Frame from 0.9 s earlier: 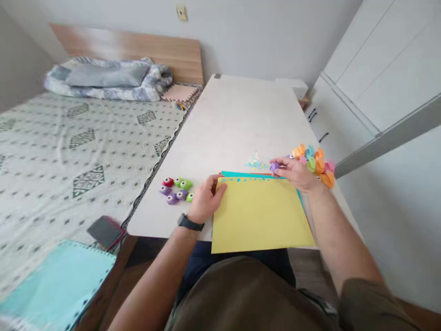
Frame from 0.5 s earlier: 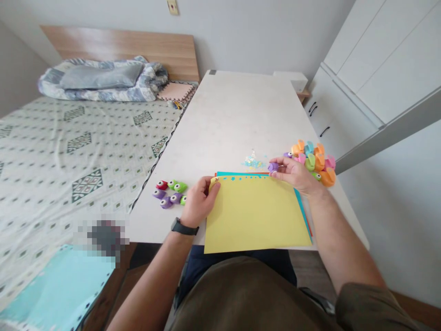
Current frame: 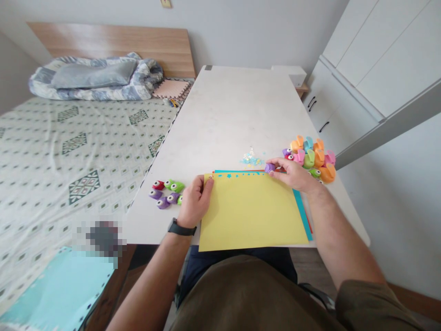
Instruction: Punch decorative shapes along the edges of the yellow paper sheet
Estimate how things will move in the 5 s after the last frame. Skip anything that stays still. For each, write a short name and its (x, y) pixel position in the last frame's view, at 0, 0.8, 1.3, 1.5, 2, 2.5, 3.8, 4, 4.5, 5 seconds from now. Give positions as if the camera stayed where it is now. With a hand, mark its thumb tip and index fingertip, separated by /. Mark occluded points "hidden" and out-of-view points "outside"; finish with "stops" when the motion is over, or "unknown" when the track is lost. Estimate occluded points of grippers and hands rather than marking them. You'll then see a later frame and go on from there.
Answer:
right hand: (270, 174)/(266, 165) (269, 175)/(265, 168) (268, 180)/(265, 173) (269, 180)/(266, 174) stops

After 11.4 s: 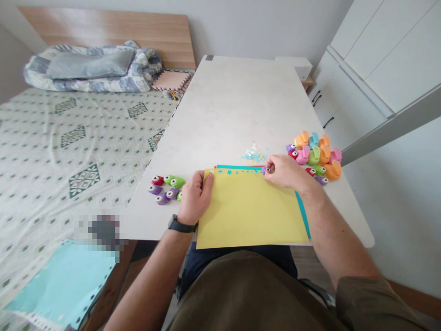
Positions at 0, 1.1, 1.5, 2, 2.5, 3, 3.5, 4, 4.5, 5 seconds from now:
left hand: (212, 177)/(212, 180) (212, 177)/(212, 180) (212, 177)/(212, 179) (217, 177)/(210, 161) (257, 174)/(256, 172) stops

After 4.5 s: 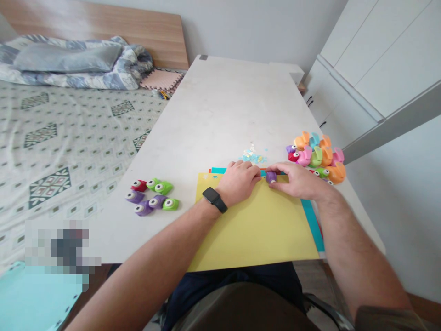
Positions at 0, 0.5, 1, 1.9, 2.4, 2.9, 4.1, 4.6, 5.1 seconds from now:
left hand: (260, 177)/(257, 179) (260, 176)/(258, 178) (260, 177)/(258, 179) (260, 177)/(258, 179) (272, 188)/(264, 172) (283, 187)/(269, 175) (272, 187)/(269, 170) stops
right hand: (271, 184)/(264, 174) (272, 183)/(267, 178) (271, 183)/(266, 177) (269, 182)/(264, 174) (269, 183)/(264, 175) (272, 182)/(268, 176) (270, 181)/(263, 170) (273, 177)/(269, 170) (276, 175)/(272, 175)

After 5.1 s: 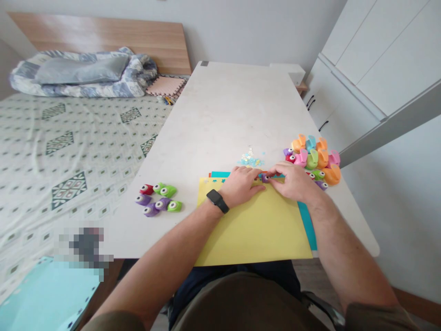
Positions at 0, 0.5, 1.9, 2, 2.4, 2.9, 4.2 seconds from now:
small purple craft punch: (265, 178) (265, 178) (268, 171) (269, 169) (274, 163) (271, 169) (267, 159)
left hand: (265, 188)/(264, 176) (266, 187)/(263, 177) (258, 181)/(263, 175) (259, 182)/(263, 175) (259, 186)/(259, 179) (260, 188)/(261, 189) (259, 188)/(259, 186)
right hand: (271, 178)/(267, 178) (270, 181)/(266, 177) (270, 174)/(270, 170) (271, 173)/(271, 168) (272, 165)/(276, 160) (268, 172)/(267, 174) (267, 161)/(265, 161)

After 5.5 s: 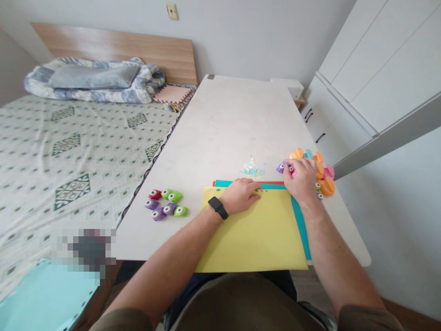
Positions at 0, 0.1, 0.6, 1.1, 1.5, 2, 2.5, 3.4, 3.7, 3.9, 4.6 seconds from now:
small green craft punch: (181, 211) (181, 211) (182, 211) (184, 211) (221, 204) (259, 186) (271, 175) (272, 177) (272, 180) stops
left hand: (260, 196)/(261, 191) (261, 195)/(262, 188) (217, 199)/(217, 188) (186, 217)/(189, 206) (224, 210)/(225, 195) (265, 192)/(274, 173) (258, 192)/(257, 178) (254, 191)/(252, 192) (253, 188)/(251, 191) stops
right hand: (287, 166)/(284, 162) (285, 168)/(282, 164) (283, 170)/(281, 167) (282, 172)/(279, 170) (273, 177)/(270, 172) (264, 188)/(262, 184) (271, 183)/(270, 173) (271, 183)/(270, 172) (271, 187)/(268, 177) stops

